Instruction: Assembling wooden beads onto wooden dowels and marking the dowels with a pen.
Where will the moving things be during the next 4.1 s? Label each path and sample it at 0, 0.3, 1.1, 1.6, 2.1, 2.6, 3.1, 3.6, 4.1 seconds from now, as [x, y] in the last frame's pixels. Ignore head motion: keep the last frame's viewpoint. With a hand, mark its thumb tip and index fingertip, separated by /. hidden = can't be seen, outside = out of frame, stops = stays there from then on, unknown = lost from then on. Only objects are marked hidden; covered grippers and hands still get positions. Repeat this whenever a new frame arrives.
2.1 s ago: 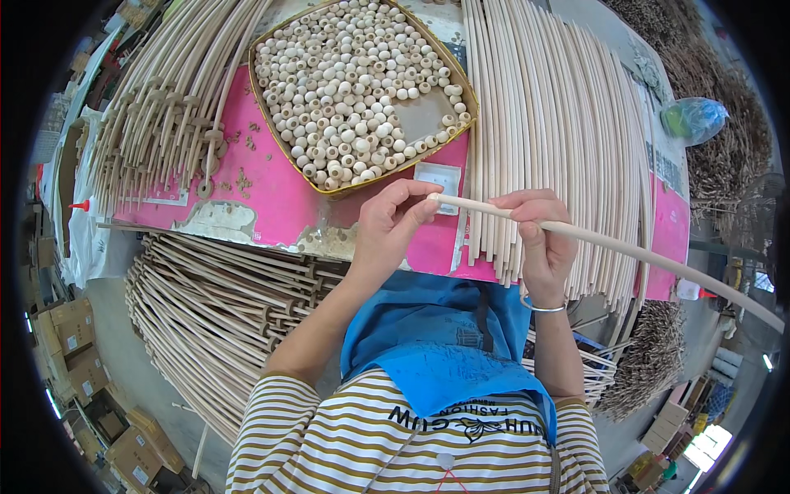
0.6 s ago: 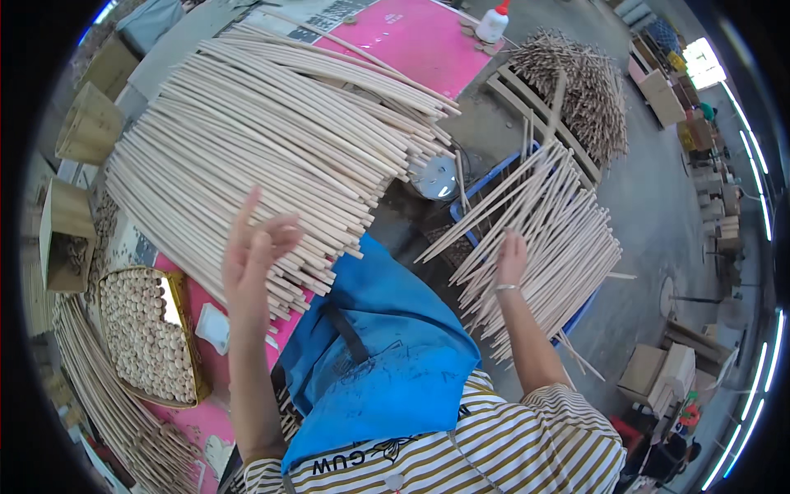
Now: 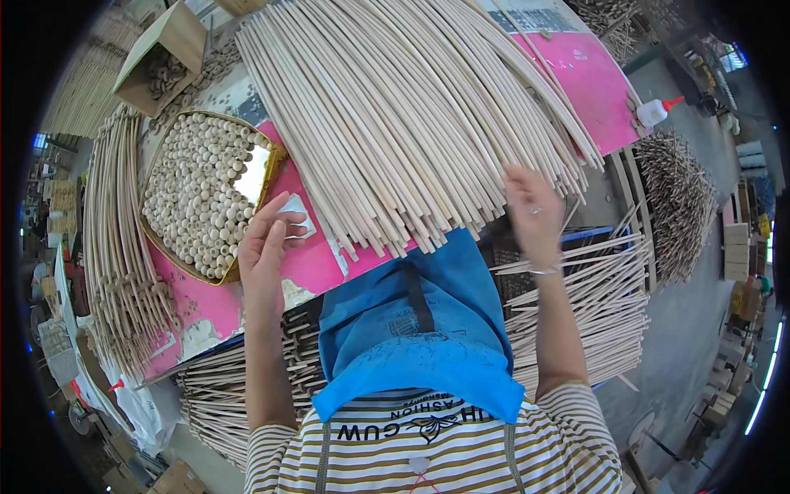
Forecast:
long wooden dowel: hidden hidden [297, 66] [314, 70] [327, 102] [338, 123] [379, 153] [397, 209] [510, 276]
round wooden bead: hidden hidden hidden [259, 241] [279, 226] [283, 230] [284, 229] [217, 209] hidden
left hand: [279, 221]/[285, 195] [234, 203]/[232, 183] [277, 165]/[275, 157] [256, 242]/[257, 220] [278, 230]/[279, 221] [282, 236]/[285, 225] [287, 234]/[283, 220] [234, 207]/[226, 185] [334, 129]/[340, 101]
right hand: [519, 191]/[521, 178] [443, 164]/[454, 153] [271, 192]/[276, 189] [284, 194]/[287, 188] [295, 156]/[296, 157] [297, 178]/[297, 178] [323, 199]/[318, 195] [468, 234]/[477, 203] [531, 291]/[522, 289]

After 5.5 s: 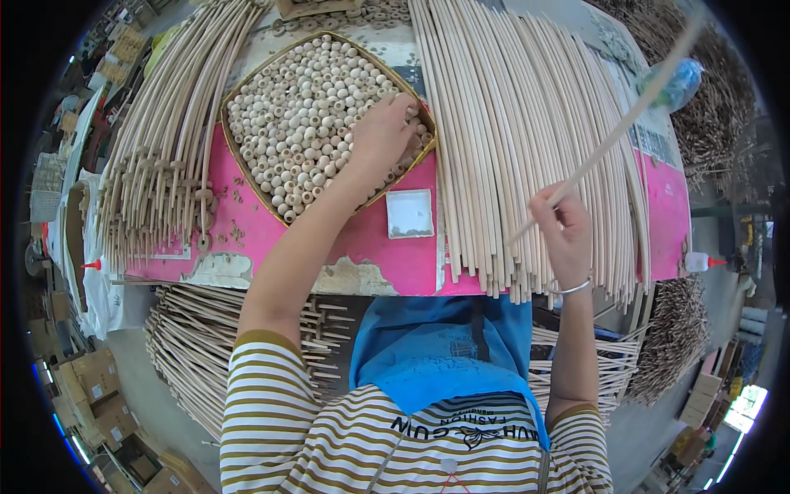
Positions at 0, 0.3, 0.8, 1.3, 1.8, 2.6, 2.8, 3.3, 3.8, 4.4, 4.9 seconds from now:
long wooden dowel: [612, 138] [591, 144] [545, 114] [578, 144] [579, 182] [594, 235] [593, 245] [592, 294] [570, 287] [492, 263] [483, 277]
round wooden bead: hidden hidden [392, 241] [398, 223] [416, 218] [418, 219] [419, 218] [417, 221] [416, 203] [383, 170] [378, 156]
left hand: [410, 125]/[409, 109] [411, 111]/[408, 102] [395, 244]/[398, 227] [398, 228]/[400, 214] [412, 219]/[416, 212] [411, 219]/[418, 216] [413, 217]/[419, 214] [409, 219]/[417, 215] [430, 211]/[432, 194] [390, 178]/[398, 151] [364, 150]/[387, 133]
right hand: [542, 200]/[538, 201] [466, 184]/[466, 184] [421, 190]/[425, 189] [473, 179]/[467, 182] [491, 195]/[477, 198] [495, 216]/[484, 213] [487, 224]/[478, 220] [466, 250]/[463, 245] [483, 236]/[472, 229] [556, 334]/[560, 320] [524, 346]/[524, 332]

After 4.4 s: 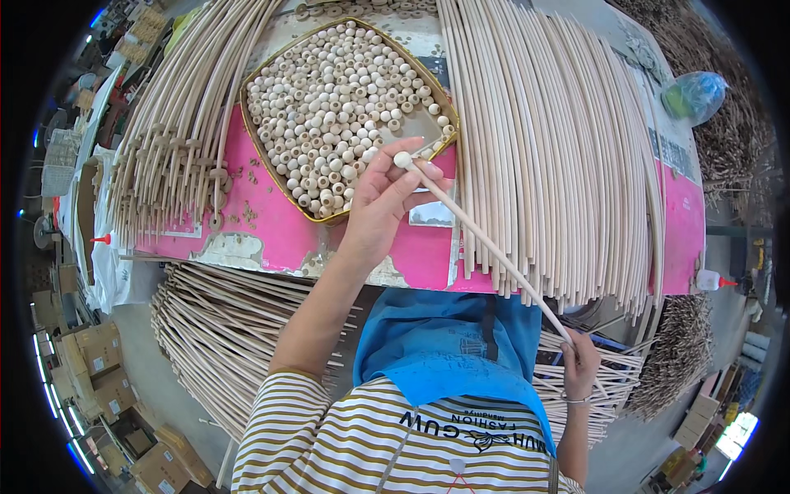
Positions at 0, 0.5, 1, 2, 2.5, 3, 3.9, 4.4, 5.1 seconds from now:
long wooden dowel: [506, 262] [496, 276] [602, 373] hidden hidden hidden hidden hidden hidden
long wooden dowel: hidden hidden hidden hidden hidden [602, 157] [586, 132] [535, 104] [591, 154]
round wooden bead: [402, 159] [398, 145] [687, 318] hidden hidden hidden hidden hidden hidden
round wooden bead: hidden hidden hidden hidden hidden hidden hidden [393, 187] [430, 197]
left hand: [409, 167]/[419, 141] [384, 138]/[408, 122] [543, 239]/[551, 219] [469, 212]/[474, 223] [444, 207]/[446, 202] [451, 225]/[448, 209] [383, 152]/[389, 145] [392, 191]/[399, 176] [428, 205]/[431, 188]
right hand: [564, 340]/[569, 326] [531, 349]/[532, 335] [575, 382]/[574, 379] [599, 233]/[611, 229] [616, 225]/[608, 221] [525, 198]/[523, 195] [475, 183]/[475, 178] [451, 182]/[451, 179] [521, 168]/[509, 162]

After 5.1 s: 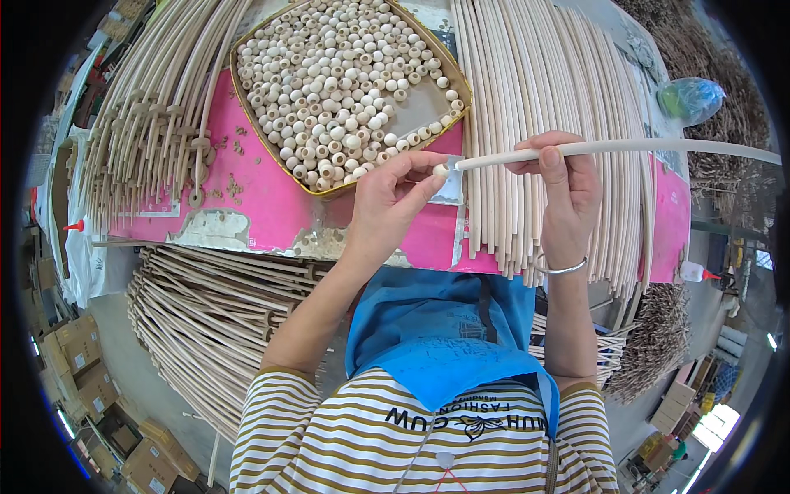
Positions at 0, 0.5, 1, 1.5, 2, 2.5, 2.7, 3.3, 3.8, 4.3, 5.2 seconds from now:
long wooden dowel: [617, 144] [616, 159] [614, 218] [590, 235] [502, 199] [599, 357] hidden hidden hidden hidden hidden
long wooden dowel: hidden hidden hidden hidden hidden hidden hidden hidden [623, 138] [575, 74] [628, 148]
round wooden bead: [441, 172] [444, 178] [441, 177] [458, 138] [634, 279] [672, 327] hidden hidden hidden hidden hidden
round wooden bead: hidden hidden hidden hidden hidden hidden hidden hidden hidden [417, 145] [438, 175]
left hand: [439, 180]/[441, 163] [443, 186]/[447, 167] [434, 180]/[448, 161] [476, 148]/[470, 113] [373, 70]/[396, 65] [501, 125]/[501, 100] [438, 121]/[443, 98] [377, 133]/[391, 109] [397, 103]/[390, 91] [409, 152]/[419, 138] [434, 187]/[434, 167]
right hand: [548, 149]/[534, 142] [536, 161]/[522, 153] [538, 194]/[523, 184] [530, 214]/[514, 204] [571, 293]/[576, 281] [565, 365]/[561, 359] [555, 369]/[554, 371] [553, 219]/[563, 214] [584, 193]/[580, 180] [461, 150]/[469, 145] [548, 151]/[541, 145]

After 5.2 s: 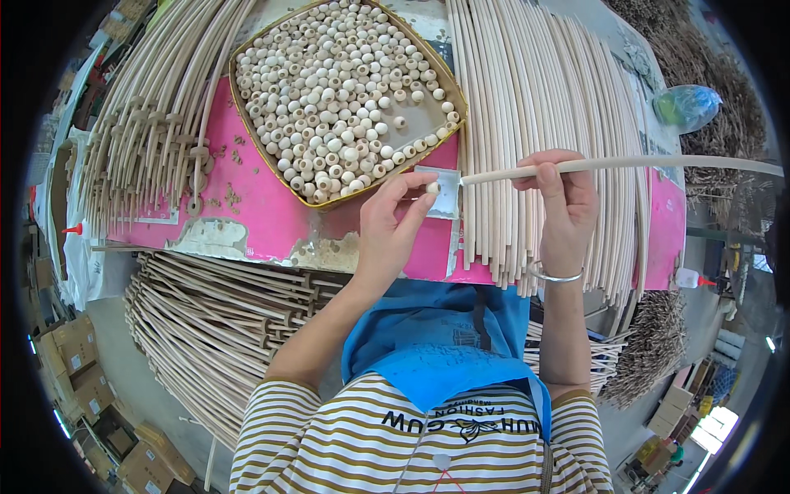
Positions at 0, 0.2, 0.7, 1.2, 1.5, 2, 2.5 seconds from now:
long wooden dowel: [621, 162] [621, 168] [616, 205] [601, 249] [543, 231] [495, 279] hidden
round wooden bead: [433, 188] [443, 191] [443, 195] [447, 180] [393, 149] [437, 101] hidden
left hand: [429, 200]/[430, 180] [440, 200]/[443, 181] [439, 199]/[446, 186] [465, 188]/[465, 159] [410, 157]/[406, 123] [501, 98]/[510, 84] [491, 197]/[498, 176]
right hand: [542, 165]/[535, 159] [542, 170]/[534, 164] [524, 196]/[520, 189] [520, 214]/[513, 200] [571, 290]/[593, 268] [532, 346]/[529, 339] [569, 374]/[571, 378]

